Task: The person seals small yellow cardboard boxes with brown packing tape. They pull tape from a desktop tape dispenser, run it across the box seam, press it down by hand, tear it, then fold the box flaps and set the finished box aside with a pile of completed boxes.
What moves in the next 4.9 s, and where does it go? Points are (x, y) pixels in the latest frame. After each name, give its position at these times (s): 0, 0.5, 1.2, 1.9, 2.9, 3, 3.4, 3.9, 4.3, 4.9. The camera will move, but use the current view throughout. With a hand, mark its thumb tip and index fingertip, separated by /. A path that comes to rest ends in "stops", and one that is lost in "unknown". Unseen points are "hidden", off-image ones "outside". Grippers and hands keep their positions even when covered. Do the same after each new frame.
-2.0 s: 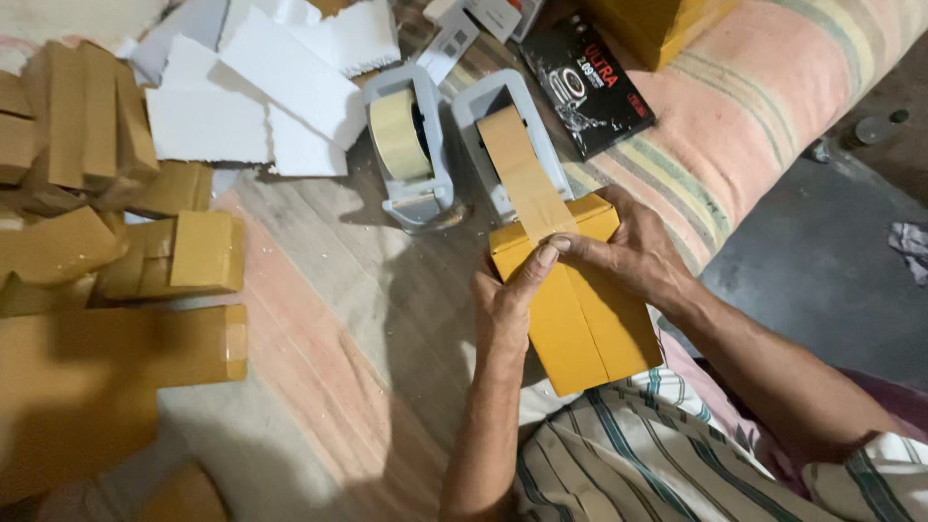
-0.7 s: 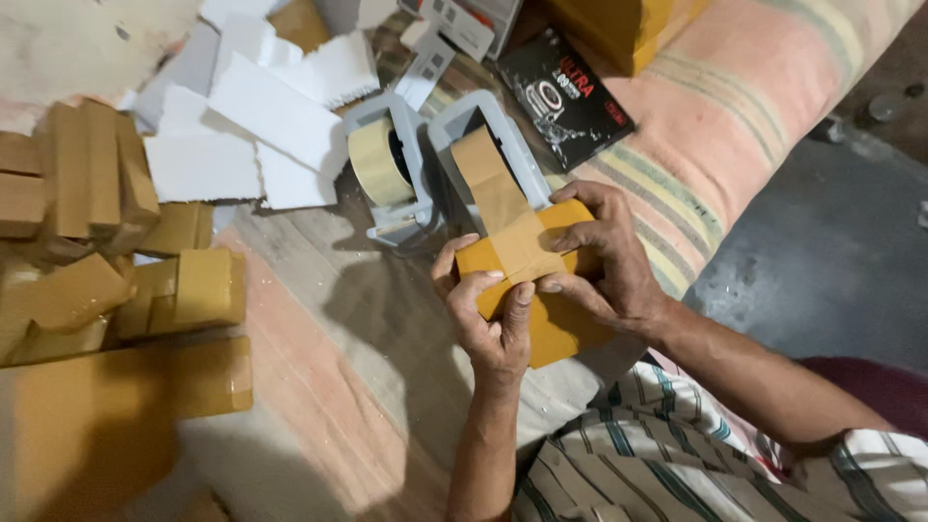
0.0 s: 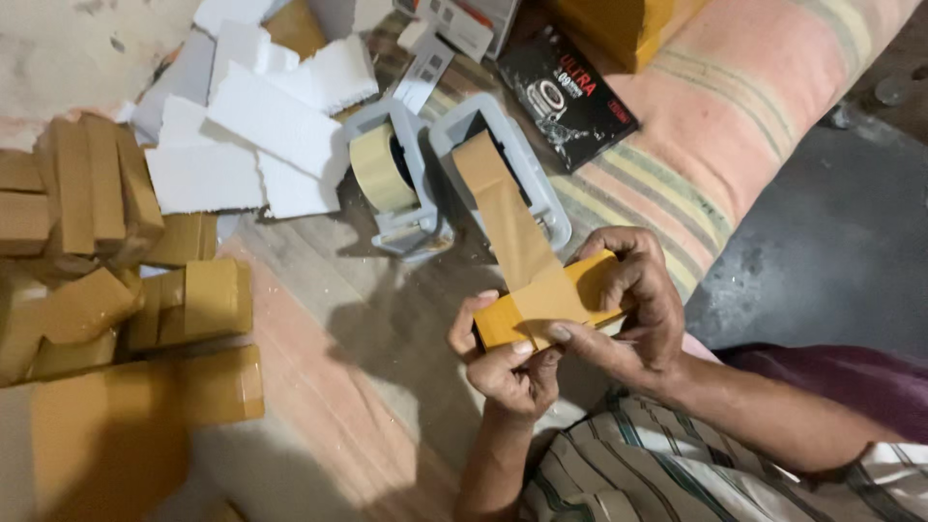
small yellow cardboard box: (551, 303) (561, 331) (557, 337) (607, 385) (607, 361) (609, 360) (625, 385) (636, 388) (635, 396) (632, 398)
left hand: (556, 349)/(511, 336) (548, 345)/(466, 318) (519, 326)/(518, 317) (530, 402)/(545, 393) (529, 313)/(522, 285) (528, 310)/(523, 286) (521, 305)/(539, 297) (516, 303)/(540, 293) (521, 316)/(539, 303) (521, 314)/(540, 309)
right hand: (556, 324)/(602, 290) (622, 307)/(633, 279) (619, 277)/(590, 292) (667, 350)/(650, 381) (602, 280)/(597, 254) (602, 277)/(597, 261) (604, 273)/(589, 273) (609, 266)/(593, 272) (609, 279)/(592, 281) (609, 279)/(591, 280)

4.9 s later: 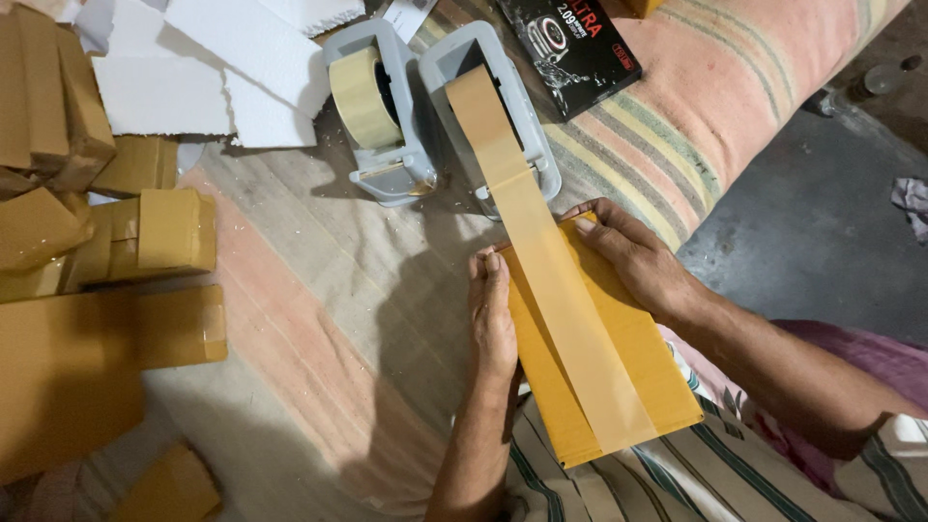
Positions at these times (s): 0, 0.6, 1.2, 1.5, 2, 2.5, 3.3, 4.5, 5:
small yellow cardboard box: (596, 342) (596, 345) (595, 344) (594, 345) (594, 344) (592, 344) (572, 302) (567, 296) (571, 303)
left hand: (493, 257)/(512, 253) (490, 259)/(514, 253) (486, 261)/(511, 250) (487, 261)/(512, 251) (486, 262)/(509, 250) (482, 263)/(508, 250) (531, 263)/(521, 245) stops
right hand: (584, 225)/(566, 225) (586, 227)/(567, 228) (584, 226)/(565, 228) (585, 229)/(564, 232) (585, 227)/(566, 230) (586, 228)/(566, 230) (518, 368)/(549, 269) (608, 378)/(608, 312) (553, 271)/(558, 210)

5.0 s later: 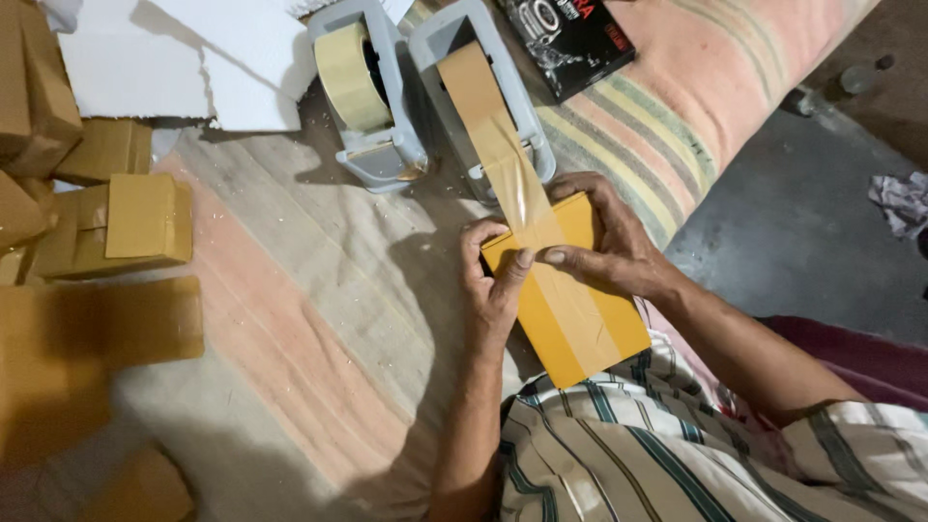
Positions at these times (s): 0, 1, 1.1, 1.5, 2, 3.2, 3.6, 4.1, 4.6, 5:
small yellow cardboard box: (567, 290) (560, 284) (556, 270) (537, 217) (537, 253) (544, 242) (569, 275) (578, 281) (587, 305) (585, 297)
left hand: (528, 253)/(504, 230) (526, 254)/(498, 237) (525, 253)/(492, 237) (551, 263)/(498, 242) (505, 245)/(480, 236) (506, 269)/(488, 231) (478, 360)/(518, 273) (503, 269)/(511, 221) (532, 322)/(501, 256) (500, 243)/(493, 217)
right hand: (548, 257)/(552, 194) (547, 259)/(560, 207) (548, 254)/(566, 198) (537, 252)/(592, 188) (567, 218)/(586, 203) (602, 207)/(573, 193) (690, 258)/(595, 246) (601, 225)/(571, 205) (608, 256)/(587, 210) (595, 231)/(578, 204)

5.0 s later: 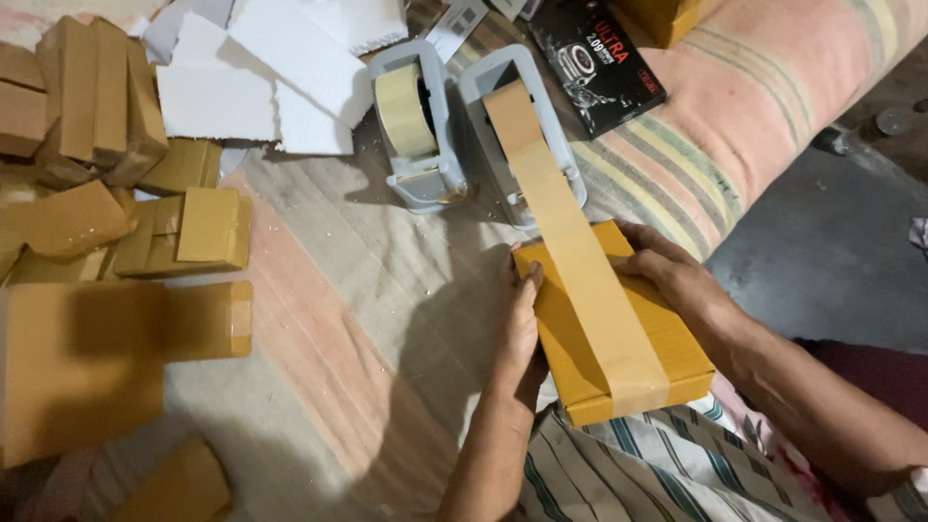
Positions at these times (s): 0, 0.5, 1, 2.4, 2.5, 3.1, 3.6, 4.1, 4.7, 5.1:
small yellow cardboard box: (612, 322) (608, 309) (606, 304) (602, 301) (602, 300) (603, 299) (602, 300) (603, 299) (598, 302) (593, 285)
left hand: (531, 266)/(524, 241) (528, 263)/(517, 236) (524, 257)/(517, 228) (515, 264)/(507, 229) (514, 263)/(507, 228) (516, 262)/(506, 226) (515, 263)/(505, 227) (515, 264)/(503, 227) (547, 261)/(507, 229) (559, 259)/(514, 226)
right hand: (624, 259)/(608, 234) (627, 253)/(608, 212) (621, 246)/(611, 205) (620, 246)/(604, 201) (620, 247)/(605, 198) (624, 243)/(608, 197) (624, 245)/(607, 196) (625, 246)/(609, 195) (626, 255)/(611, 199) (569, 370)/(589, 285)

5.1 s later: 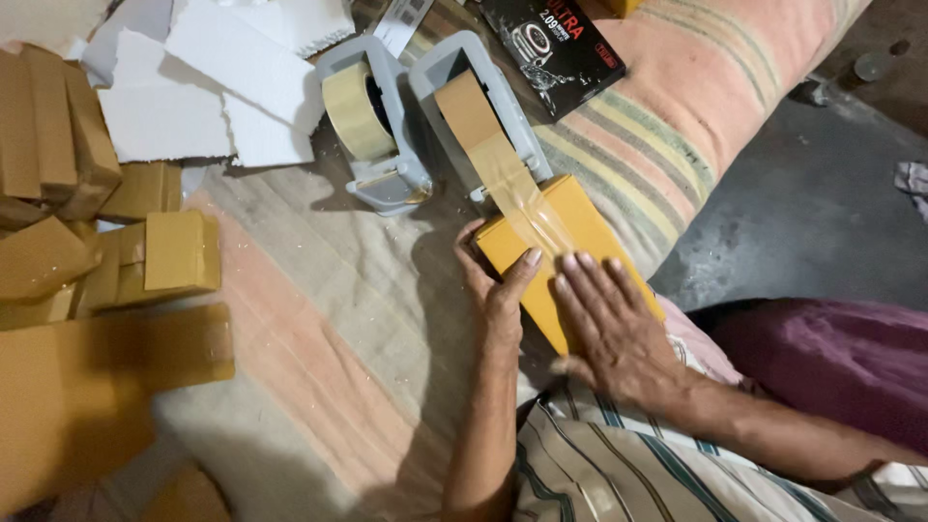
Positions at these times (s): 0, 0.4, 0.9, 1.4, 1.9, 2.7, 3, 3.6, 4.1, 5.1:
small yellow cardboard box: (568, 273) (562, 271) (566, 272) (569, 272) (574, 272) (568, 276) (573, 279) (569, 287) (570, 286) (585, 312)
left hand: (532, 250)/(485, 219) (523, 251)/(499, 217) (520, 254)/(499, 222) (524, 250)/(503, 219) (506, 253)/(503, 225) (503, 247)/(502, 222) (509, 240)/(498, 221) (524, 239)/(501, 228) (523, 235)/(504, 226) (522, 247)/(512, 250)
right hand: (552, 361)/(565, 274) (519, 329)/(535, 218) (544, 356)/(551, 250) (548, 363)/(566, 254) (541, 368)/(552, 269) (557, 267)/(583, 181) (543, 235)/(552, 184) (536, 242)/(551, 202) (533, 226)/(541, 203) (542, 256)/(551, 227)

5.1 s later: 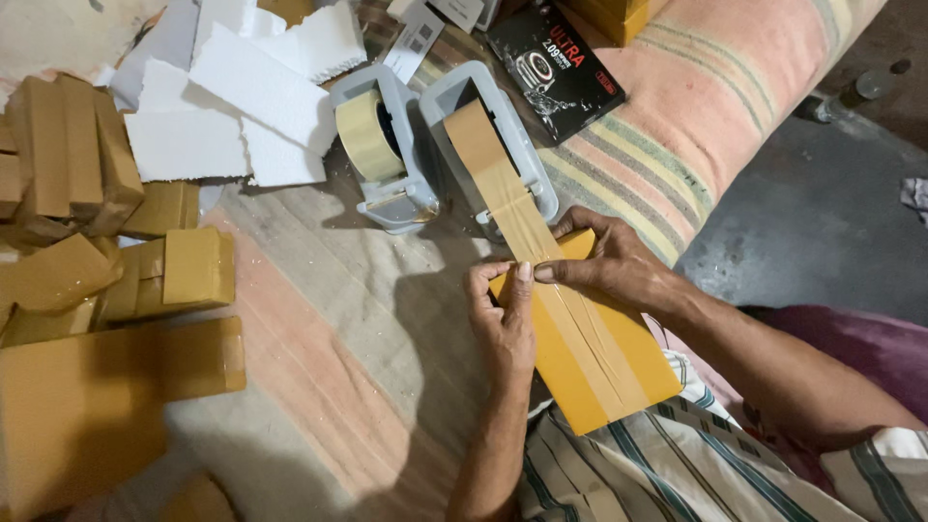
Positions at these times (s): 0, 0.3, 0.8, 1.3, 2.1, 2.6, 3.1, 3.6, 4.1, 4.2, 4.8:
small yellow cardboard box: (584, 332) (586, 343) (591, 357) (592, 353) (590, 353) (482, 342) (505, 360) (524, 371) (533, 386) (534, 388) (523, 386)
left hand: (523, 268)/(513, 270) (499, 240)/(508, 253) (532, 224)/(537, 227) (532, 221)/(540, 229) (526, 251)/(523, 260) (461, 347)/(449, 319) (497, 354)/(482, 321) (511, 370)/(495, 336) (502, 384)/(441, 343) (479, 390)/(422, 355) (572, 448)/(516, 390)
right hand: (542, 277)/(551, 248) (539, 278)/(551, 254) (541, 282)/(553, 256) (543, 283)/(553, 258) (544, 308)/(550, 277) (479, 377)/(466, 314) (498, 405)/(503, 323) (520, 388)/(526, 326) (552, 405)/(567, 352) (558, 404)/(576, 350) (591, 400)/(568, 375)

